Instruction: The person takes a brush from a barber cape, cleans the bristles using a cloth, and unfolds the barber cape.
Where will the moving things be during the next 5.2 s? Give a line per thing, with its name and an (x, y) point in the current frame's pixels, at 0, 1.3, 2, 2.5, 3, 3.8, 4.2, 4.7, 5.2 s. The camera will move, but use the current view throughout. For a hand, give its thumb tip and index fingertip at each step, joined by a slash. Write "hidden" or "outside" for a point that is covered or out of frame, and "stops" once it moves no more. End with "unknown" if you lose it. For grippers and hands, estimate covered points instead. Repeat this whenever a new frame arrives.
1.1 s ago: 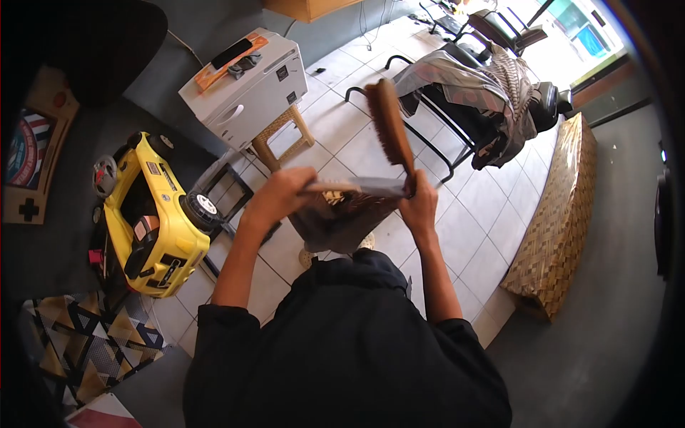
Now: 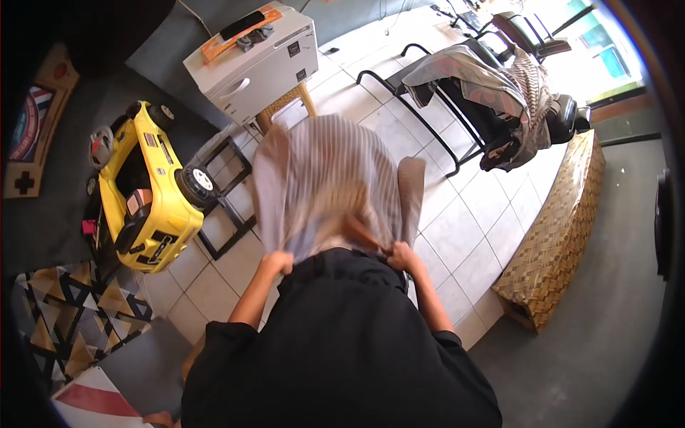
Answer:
brown wooden hand brush: (364, 235) (450, 183) (465, 182) (489, 164) (536, 186) (480, 165) (430, 171) (524, 180) (569, 185)
striped barber cape with gold pattern: (334, 193) (336, 221) (376, 215) (399, 222) (411, 240) (409, 208) (372, 211) (393, 206) (414, 202)
left hand: (283, 258)/(285, 253) (270, 196)/(272, 177) (356, 204)/(366, 204) (383, 222)/(391, 230) (395, 214)/(407, 225) (380, 210)/(384, 200) (384, 235)/(401, 208) (346, 177)/(336, 163) (370, 187)/(362, 160)
right hand: (394, 251)/(391, 248) (409, 223)/(406, 220) (422, 218)/(416, 217) (440, 225)/(433, 214) (469, 251)/(472, 253) (451, 210)/(458, 200) (408, 223)/(406, 213) (463, 230)/(463, 219) (508, 211)/(513, 200)

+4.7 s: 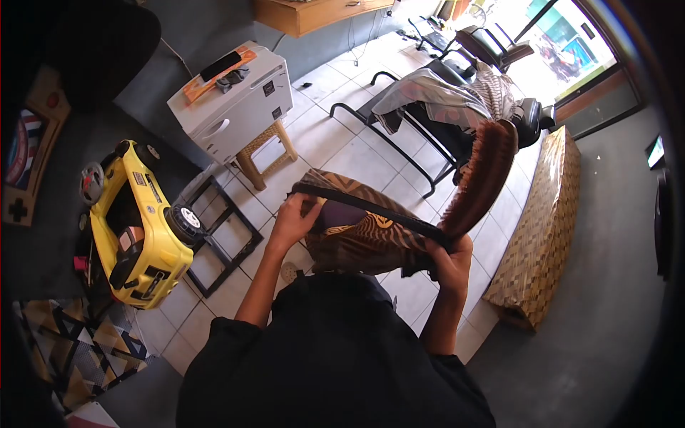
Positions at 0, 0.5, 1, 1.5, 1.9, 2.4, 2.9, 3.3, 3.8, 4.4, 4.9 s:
brown wooden hand brush: (478, 186) (522, 181) (374, 199) (418, 201) (362, 259) (354, 264) (327, 174) (354, 160) (373, 183) (362, 254) (373, 244)
striped barber cape with gold pattern: (364, 228) (382, 222) (348, 224) (340, 246) (330, 260) (315, 272) (297, 236) (298, 224) (306, 228) (313, 254) (320, 259)
left hand: (321, 206)/(312, 195) (344, 214)/(335, 190) (355, 239)/(356, 201) (315, 255)/(314, 256) (297, 293)/(297, 289) (292, 305)/(286, 301) (235, 247)/(234, 245) (239, 255)/(239, 244) (247, 277)/(245, 263) (286, 320)/(283, 313) (282, 325)/(280, 320)
right hand: (428, 240)/(427, 230) (466, 216)/(471, 206) (374, 235)/(369, 230) (384, 235)/(379, 231) (379, 282)/(378, 279) (373, 282)/(379, 284) (342, 211)/(354, 198) (372, 189)/(374, 179) (386, 207)/(386, 203) (389, 273)/(387, 269) (390, 269)/(388, 264)

